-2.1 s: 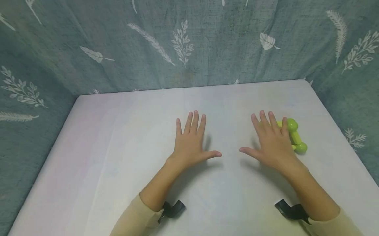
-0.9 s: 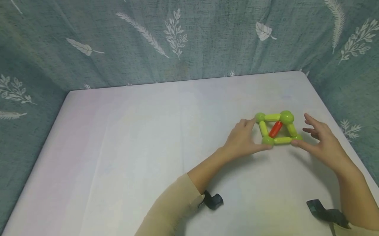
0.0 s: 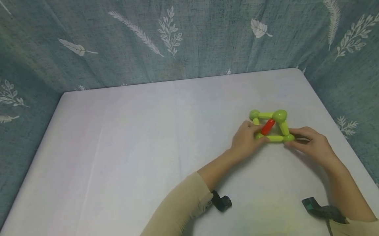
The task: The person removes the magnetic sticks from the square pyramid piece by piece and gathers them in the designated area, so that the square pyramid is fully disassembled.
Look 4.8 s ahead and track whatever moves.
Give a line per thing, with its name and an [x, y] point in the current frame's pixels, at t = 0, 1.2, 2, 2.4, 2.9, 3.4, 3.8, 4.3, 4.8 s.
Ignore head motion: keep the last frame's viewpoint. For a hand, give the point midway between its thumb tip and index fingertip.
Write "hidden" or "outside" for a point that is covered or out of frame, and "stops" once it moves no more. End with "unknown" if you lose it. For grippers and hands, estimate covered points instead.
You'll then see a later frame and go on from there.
green magnetic stick-and-ball structure: [272, 127] [225, 131] [198, 140] [187, 145] [192, 146] [193, 145] [193, 146] [193, 144] [190, 144]
green magnetic ball: [280, 116] [230, 118] [200, 128] [189, 134] [195, 134] [194, 134] [195, 134] [196, 134] [178, 121]
lime green magnetic stick: hidden [222, 116] [192, 125] [182, 130] [188, 131] hidden hidden hidden [192, 133]
red magnetic stick: [268, 127] [221, 129] [193, 140] [182, 146] [189, 144] [188, 142] [188, 143] [189, 145] [190, 147]
lime green magnetic stick: hidden hidden [207, 126] [195, 132] [202, 132] stops
lime green magnetic stick: [284, 128] [236, 131] [208, 139] [198, 145] [202, 145] stops
green magnetic ball: hidden [239, 118] [211, 124] [202, 130] [208, 129] stops
left hand: [260, 132] [213, 134] [187, 147] [177, 153] [184, 146] [193, 134] [195, 135] [195, 134] [176, 121]
right hand: [282, 138] [235, 140] [209, 149] [198, 153] [199, 149] [200, 149] stops

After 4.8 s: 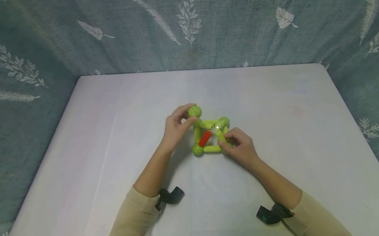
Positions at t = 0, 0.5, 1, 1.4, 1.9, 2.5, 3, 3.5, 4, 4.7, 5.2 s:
green magnetic stick-and-ball structure: [211, 136] [212, 136] [212, 136] [212, 137] [212, 137] [212, 136] [212, 136] [217, 133] stops
green magnetic ball: [195, 112] [180, 105] [179, 95] [180, 93] stops
lime green magnetic stick: [205, 125] [205, 125] [205, 125] [205, 125] [205, 125] [205, 125] [206, 124] [210, 118] [212, 112] [182, 115] [178, 114]
left hand: [191, 112] [178, 105] [176, 95] [176, 91] [172, 90] [199, 125] [200, 125] [204, 120] [205, 117] [179, 114] [177, 114]
right hand: [217, 142] [217, 143] [217, 143] [217, 144] [218, 144] [219, 147] [218, 147] [222, 143] stops

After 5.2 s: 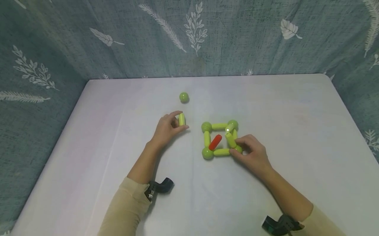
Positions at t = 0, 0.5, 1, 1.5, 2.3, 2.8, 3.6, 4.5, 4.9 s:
red magnetic stick: [215, 142] [215, 142] [215, 142] [215, 142] [216, 142] [214, 142] [203, 126] [173, 116] [173, 115]
left hand: [181, 119] [180, 115] [182, 114] [204, 131] [209, 146] [212, 144] [202, 128] [171, 117] [170, 115]

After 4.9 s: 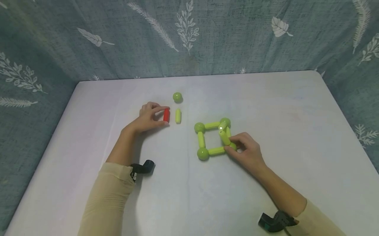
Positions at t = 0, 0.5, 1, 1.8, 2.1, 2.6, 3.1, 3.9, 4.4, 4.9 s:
lime green magnetic stick: [222, 126] [222, 126] [222, 126] [221, 124] [221, 120] [217, 117] [191, 112] [159, 114] [147, 111] [156, 116]
left hand: [164, 116] [166, 113] [212, 121] [218, 127] [218, 125] [214, 118] [192, 111] [157, 111] [145, 112] [153, 117]

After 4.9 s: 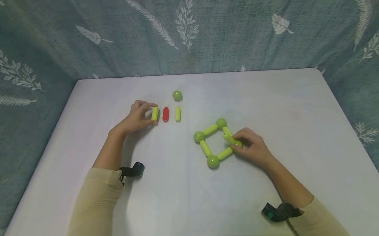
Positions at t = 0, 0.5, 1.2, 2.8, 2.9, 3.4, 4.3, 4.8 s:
lime green magnetic stick: [229, 138] [229, 138] [229, 138] [223, 135] [215, 123] [194, 114] [144, 114] [144, 113]
left hand: [153, 115] [153, 114] [187, 120] [217, 133] [212, 124] [189, 111] [143, 114] [142, 114]

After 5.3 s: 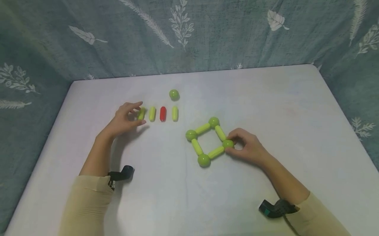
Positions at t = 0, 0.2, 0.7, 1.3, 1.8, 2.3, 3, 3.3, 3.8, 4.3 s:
green magnetic stick-and-ball structure: [209, 141] [209, 143] [209, 149] [218, 153] [226, 157] stops
green magnetic ball: [214, 122] [210, 123] [204, 130] [202, 139] [207, 144] [204, 141] [184, 113] [166, 101] [161, 95] [160, 95]
left hand: [140, 112] [153, 114] [192, 124] [203, 139] [205, 147] [203, 144] [183, 115] [165, 101] [159, 95] [157, 93]

